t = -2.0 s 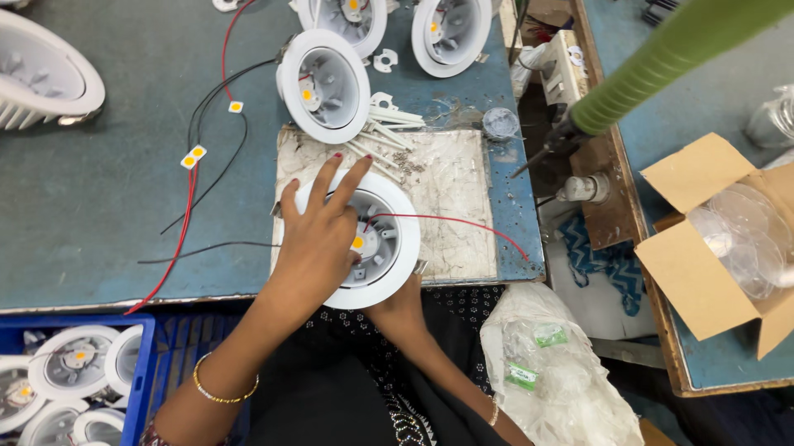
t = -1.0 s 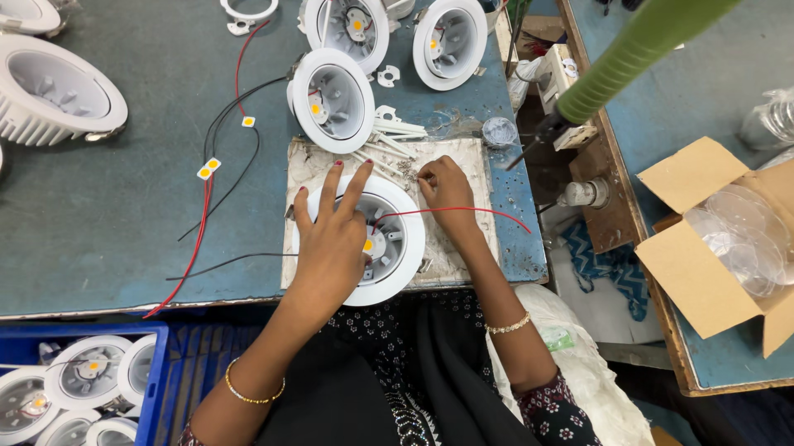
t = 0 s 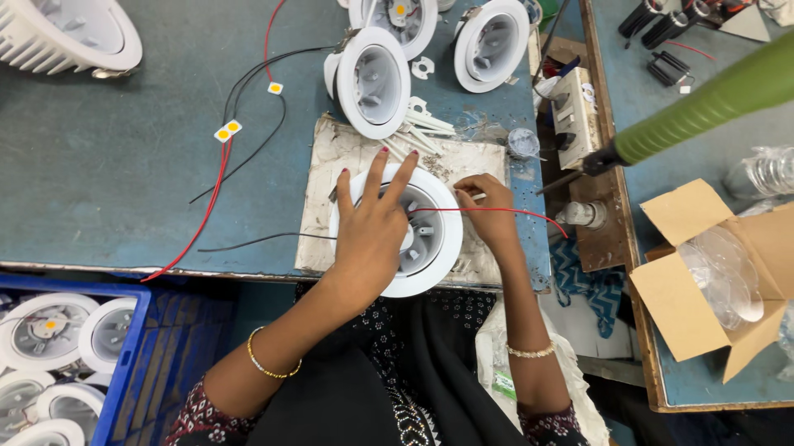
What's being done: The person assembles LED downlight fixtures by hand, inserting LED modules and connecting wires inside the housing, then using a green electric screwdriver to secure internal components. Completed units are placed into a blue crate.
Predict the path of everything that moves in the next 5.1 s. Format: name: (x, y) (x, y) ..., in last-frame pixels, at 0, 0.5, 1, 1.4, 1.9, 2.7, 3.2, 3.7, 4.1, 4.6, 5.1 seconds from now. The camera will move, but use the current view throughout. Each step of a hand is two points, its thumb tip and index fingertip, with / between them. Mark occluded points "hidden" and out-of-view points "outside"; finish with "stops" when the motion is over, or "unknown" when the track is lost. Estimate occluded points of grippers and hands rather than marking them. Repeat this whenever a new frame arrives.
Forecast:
white round LED downlight housing with wires: (398, 230) (390, 230) (398, 232) (398, 232) (398, 230) (405, 229) (418, 228) (423, 225) (421, 212) (418, 206) (419, 206)
green electric screwdriver: (695, 111) (695, 111) (695, 111) (695, 111) (695, 111) (695, 111) (695, 111) (695, 111) (695, 111) (695, 111) (666, 225)
tiny metal screw: hidden hidden (482, 221) (481, 230) (485, 241) hidden hidden hidden hidden hidden hidden
left hand: (387, 237)/(388, 233) (377, 236)/(379, 234) (392, 238)/(390, 235) (388, 238)/(388, 231) (386, 232)/(386, 222) (398, 230)/(396, 226) (411, 230)/(410, 221) (410, 231)/(412, 219) (408, 222)/(409, 210) (402, 217)/(404, 212) (402, 222)/(402, 211)
right hand: (458, 193)/(459, 185) (437, 194)/(445, 189) (487, 228)/(486, 217) (484, 236)/(487, 228) (491, 248)/(492, 233) (423, 237)/(422, 228) (428, 240)/(432, 236) (435, 238)/(444, 234) (434, 225)/(435, 221) (761, 60)/(741, 29) (784, 171)/(724, 153)

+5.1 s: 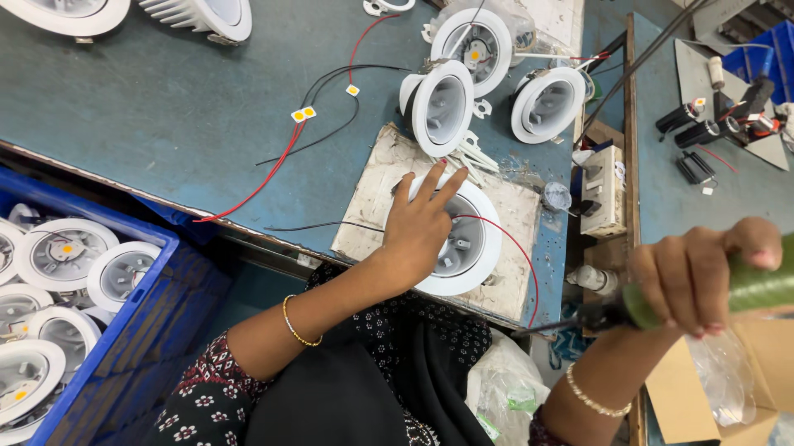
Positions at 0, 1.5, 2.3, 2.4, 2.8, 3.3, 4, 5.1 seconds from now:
white round LED downlight housing with wires: (447, 235) (449, 240) (448, 238) (447, 239) (445, 235) (442, 233) (439, 232) (433, 248)
green electric screwdriver: (707, 292) (638, 197) (631, 195) (630, 202) (623, 195) (618, 186) (629, 156) (689, 192)
left hand: (427, 246)/(430, 236) (434, 245)/(434, 236) (436, 243)/(434, 237) (435, 244)/(434, 238) (432, 241)/(432, 234) (427, 242)/(429, 234) (423, 239)/(425, 229) (413, 262)/(409, 221)
right hand: outside/(751, 253) (715, 245)/(593, 202) (660, 256)/(570, 190) (644, 265)/(559, 198) (636, 252)/(547, 189) (637, 245)/(534, 192) (672, 208)/(565, 171) (465, 258)/(481, 246)

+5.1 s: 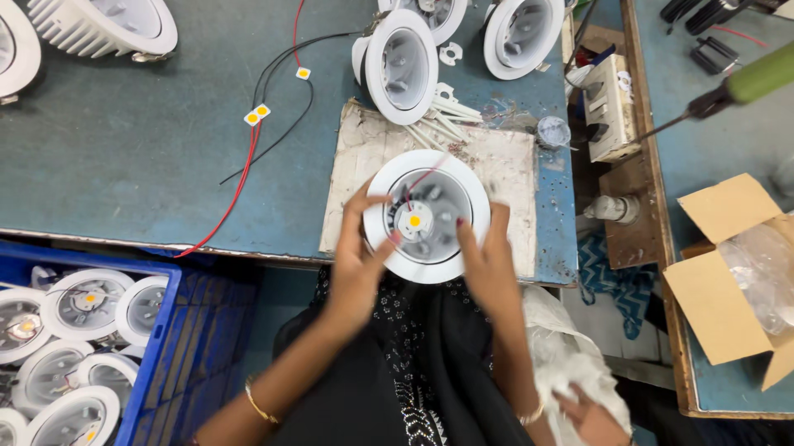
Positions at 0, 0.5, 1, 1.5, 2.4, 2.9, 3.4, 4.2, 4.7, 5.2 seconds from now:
white round LED downlight housing with wires: (426, 217) (422, 214) (410, 227) (405, 235) (396, 222) (373, 227) (355, 229) (281, 212) (274, 208) (290, 199)
left hand: (405, 237)/(392, 196) (405, 219)/(410, 205) (394, 222)/(401, 212) (392, 230)/(400, 222) (389, 222)/(389, 202) (361, 230)/(366, 213) (349, 232)/(363, 206) (295, 253)/(302, 205) (282, 246)/(292, 197) (308, 241)/(313, 199)
right hand: (462, 218)/(478, 201) (500, 175)/(478, 191) (471, 198)/(460, 212) (467, 203)/(458, 216) (392, 258)/(389, 245) (392, 253)/(393, 216) (420, 174)/(420, 167) (389, 175)/(390, 170) (382, 176)/(388, 174) (376, 170)/(384, 165)

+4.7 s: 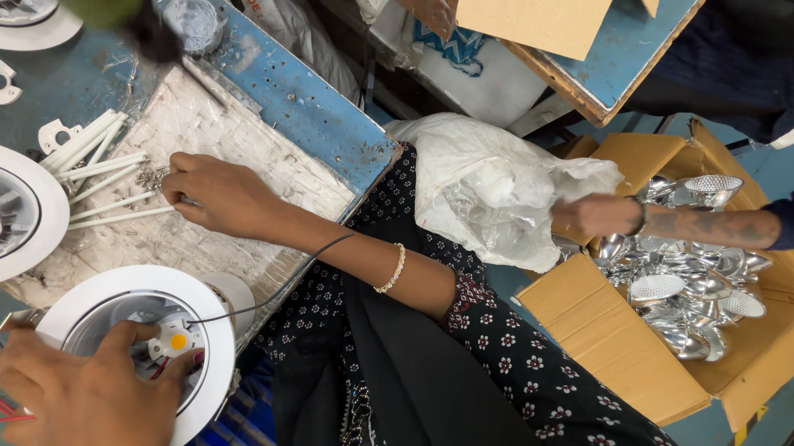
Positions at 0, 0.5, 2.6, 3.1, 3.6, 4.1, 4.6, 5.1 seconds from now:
white round LED downlight housing with wires: (134, 359) (136, 335) hidden hidden (177, 293) (183, 303) (204, 289) (219, 259)
left hand: (187, 363)/(133, 333) (203, 330)/(155, 306) unknown
right hand: (180, 210)/(181, 203) (173, 208)/(173, 196) (193, 179)/(193, 171) (201, 175)/(201, 169) (202, 172)/(202, 167) (209, 168)/(208, 162) (232, 146)/(226, 136) (242, 131)/(227, 122)

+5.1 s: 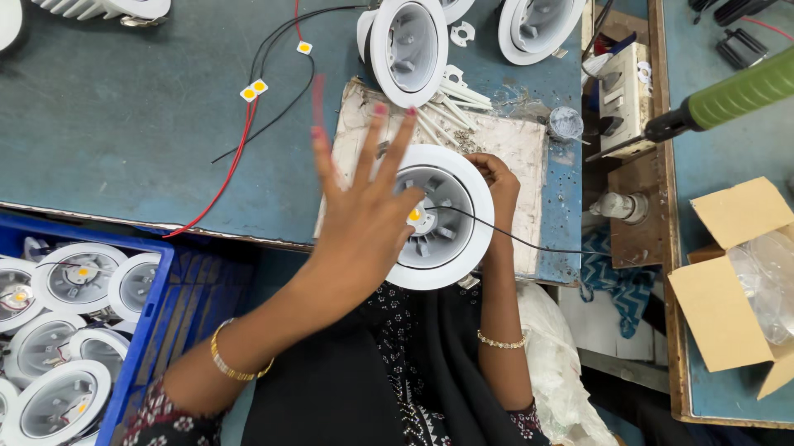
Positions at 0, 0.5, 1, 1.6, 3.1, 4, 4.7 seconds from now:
white round LED downlight housing with wires: (427, 217) (437, 220) (443, 225) (449, 223) (460, 224) (460, 216) (450, 209)
green electric screwdriver: (726, 99) (726, 99) (726, 99) (726, 99) (726, 99) (726, 99) (766, 140)
tiny metal screw: hidden hidden (545, 288) (542, 244) hidden hidden hidden
left hand: (408, 224)/(412, 206) (420, 214)/(420, 204) (426, 219)/(421, 214) (433, 221)/(429, 213) (448, 226)/(440, 215) (439, 223)/(437, 209) (429, 212)/(431, 199)
right hand: (466, 171)/(466, 158) (500, 194)/(504, 188) (560, 291)/(568, 278) (550, 249)/(560, 235) (457, 237)/(468, 237) (643, 163)/(642, 145) outside

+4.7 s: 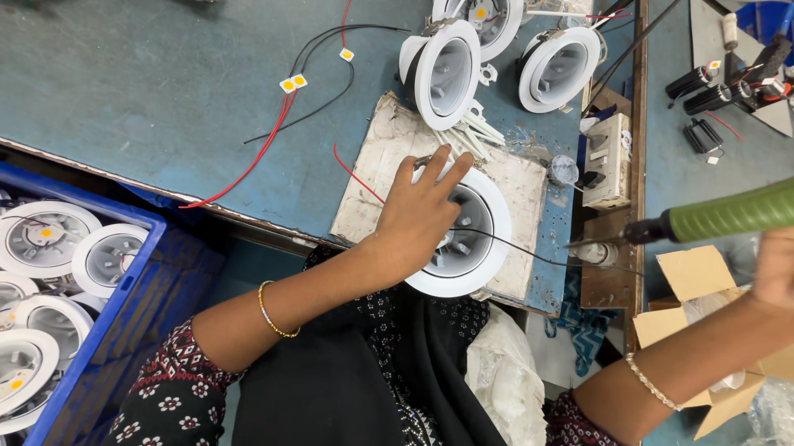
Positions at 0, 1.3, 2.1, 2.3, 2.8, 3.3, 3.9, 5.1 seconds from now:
white round LED downlight housing with wires: (452, 230) (453, 230) (459, 233) (459, 233) (458, 232) (460, 238) (459, 240) (440, 218)
green electric screwdriver: (722, 216) (717, 412) (634, 242) (635, 239) (634, 238) (600, 244) (596, 253) (671, 217)
left hand: (431, 230)/(434, 218) (433, 229)/(434, 218) (440, 230)/(440, 222) (437, 230)/(439, 223) (441, 229)/(441, 221) (444, 236)/(443, 225) (443, 235)/(442, 227) (412, 190)/(397, 149)
right hand: (780, 213)/(753, 217) outside (761, 322)/(646, 217) (755, 315)/(638, 217) (762, 307)/(631, 222) (689, 324)/(613, 214) (694, 348)/(617, 227) (696, 250)/(605, 174)

